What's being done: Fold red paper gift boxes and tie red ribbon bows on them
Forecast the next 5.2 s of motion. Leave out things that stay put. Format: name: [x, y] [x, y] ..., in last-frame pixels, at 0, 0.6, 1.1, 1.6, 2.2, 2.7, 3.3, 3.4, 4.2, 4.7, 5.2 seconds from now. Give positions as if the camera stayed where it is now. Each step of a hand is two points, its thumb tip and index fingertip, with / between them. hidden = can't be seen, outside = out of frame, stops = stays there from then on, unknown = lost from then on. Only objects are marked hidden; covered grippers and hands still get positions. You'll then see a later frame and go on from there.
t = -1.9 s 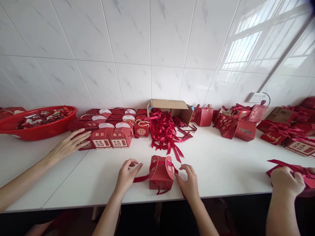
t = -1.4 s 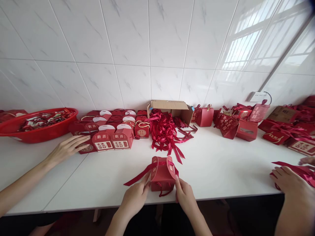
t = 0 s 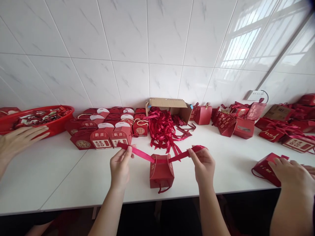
red satin ribbon: [161, 161] [162, 158] [160, 159] [160, 159] [163, 142] [162, 147] [159, 150] [159, 149] [164, 142] [161, 164] [162, 163]
left hand: [131, 147]/[134, 145] [153, 134]/[155, 133] [155, 133]/[158, 132] [154, 132]/[159, 132] [165, 142]/[159, 136] [157, 145]/[158, 136] [151, 128]/[159, 137] [151, 127]/[159, 137] [149, 137]/[155, 127] [123, 170]/[126, 167] [126, 171]/[125, 163]
right hand: [189, 150]/[190, 151] [177, 134]/[175, 137] [177, 129]/[175, 136] [176, 132]/[174, 140] [168, 142]/[163, 141] [173, 148]/[167, 155] [171, 149]/[166, 153] [172, 148]/[166, 152] [181, 145]/[173, 143] [202, 173]/[198, 173] [198, 173]/[194, 173]

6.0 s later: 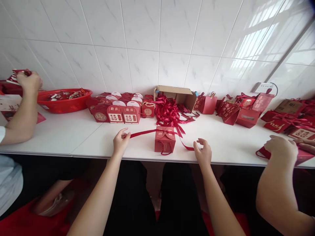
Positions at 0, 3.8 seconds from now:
left hand: [130, 133]/[128, 129] [152, 144]/[156, 140]
right hand: [196, 142]/[197, 140] [184, 137]/[178, 141]

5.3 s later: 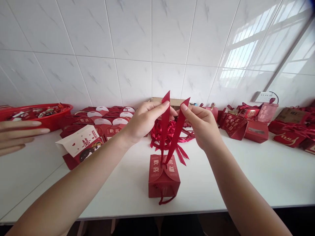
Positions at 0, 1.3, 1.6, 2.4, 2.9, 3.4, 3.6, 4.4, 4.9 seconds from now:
red satin ribbon: [167, 144] [170, 158] [164, 160] [165, 164] [171, 167] [171, 168] [174, 160] [170, 163] [164, 162]
left hand: [172, 101]/[176, 117] [167, 165]/[163, 165] [139, 142]/[123, 149] [138, 155]/[139, 150] [161, 173]/[169, 164] [163, 170]/[169, 164] [165, 170]/[170, 165] [166, 161]/[173, 146] [155, 158]/[148, 163]
right hand: [182, 105]/[181, 120] [205, 121]/[205, 132] [211, 141]/[211, 152] [204, 155]/[201, 153] [183, 168]/[187, 176] [189, 168]/[192, 180] [185, 160]/[184, 164] [169, 160]/[171, 167] [169, 159]/[167, 166]

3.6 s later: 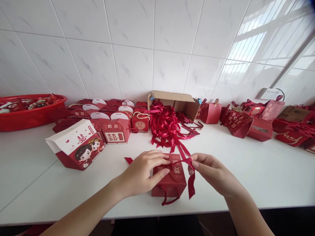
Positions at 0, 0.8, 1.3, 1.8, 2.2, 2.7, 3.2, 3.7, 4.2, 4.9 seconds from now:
red paper gift box with cord handles: [169, 177] [168, 178] [168, 176] [168, 178] [167, 177] [167, 177] [166, 179] [167, 178] [164, 183] [169, 188]
red satin ribbon: [178, 161] [175, 164] [167, 162] [164, 162] [176, 153] [170, 157] [167, 160] [167, 160] [168, 159] [171, 173]
left hand: [168, 171]/[173, 165] [170, 162]/[178, 146] [158, 158]/[150, 162] [165, 166]/[158, 176] [184, 148]/[192, 138] [167, 154]/[166, 159] [168, 160]/[165, 160] [164, 158]/[168, 158] [165, 163]/[166, 162] [165, 169]/[169, 172]
right hand: [192, 162]/[190, 166] [174, 160]/[175, 168] [173, 160]/[171, 167] [169, 161]/[167, 163] [169, 161]/[172, 172] [172, 155]/[177, 160] [170, 162]/[169, 158] [169, 163]/[168, 169] [168, 161]/[164, 168] [178, 173]/[177, 164]

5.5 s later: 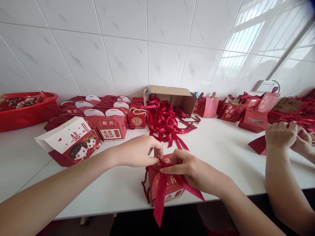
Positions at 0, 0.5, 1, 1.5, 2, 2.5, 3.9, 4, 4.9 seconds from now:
red satin ribbon: [165, 169] [166, 171] [167, 169] [170, 170] [171, 167] [171, 166] [168, 168] stops
left hand: [155, 159]/[162, 165] [164, 172]/[161, 171] [167, 161]/[159, 165] [171, 165]/[153, 161] [172, 167]/[153, 162] [172, 172]/[155, 168] [172, 175]/[155, 168] [171, 177]/[159, 169] [172, 170]/[152, 168]
right hand: [175, 172]/[159, 174] [175, 170]/[161, 180] [173, 174]/[162, 179] [177, 174]/[167, 183] [179, 164]/[180, 165] [179, 164]/[176, 161] [185, 164]/[182, 166] [186, 164]/[182, 165] [189, 161]/[186, 165]

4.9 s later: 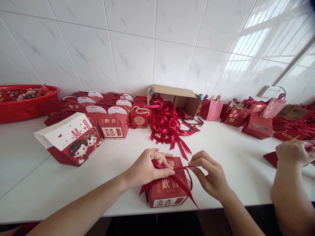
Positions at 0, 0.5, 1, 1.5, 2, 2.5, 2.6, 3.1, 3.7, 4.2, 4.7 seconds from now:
red paper gift box with cord handles: [168, 185] [170, 186] [174, 187] [172, 186] [228, 139] [238, 132] stops
red satin ribbon: [172, 170] [173, 173] [175, 176] [172, 175] [234, 124] [241, 125] stops
red satin ribbon: hidden hidden hidden hidden hidden [182, 149] [182, 149] [195, 149] [193, 156] [195, 138] [190, 145]
left hand: [176, 174]/[155, 171] [176, 176]/[165, 171] [170, 147]/[172, 161] [158, 138]/[164, 153] [154, 137]/[160, 149] [157, 143]/[156, 148] [156, 144]/[155, 148] [177, 168]/[183, 161] [166, 122]/[165, 119] stops
right hand: [193, 166]/[191, 170] [195, 170]/[193, 173] [196, 162]/[191, 162] [175, 177]/[172, 176] [247, 124]/[248, 125] [188, 142]/[193, 146] [180, 147]/[186, 148] [198, 151]/[196, 159] [271, 143]/[249, 156] [225, 130]/[211, 136] [220, 131]/[215, 141]

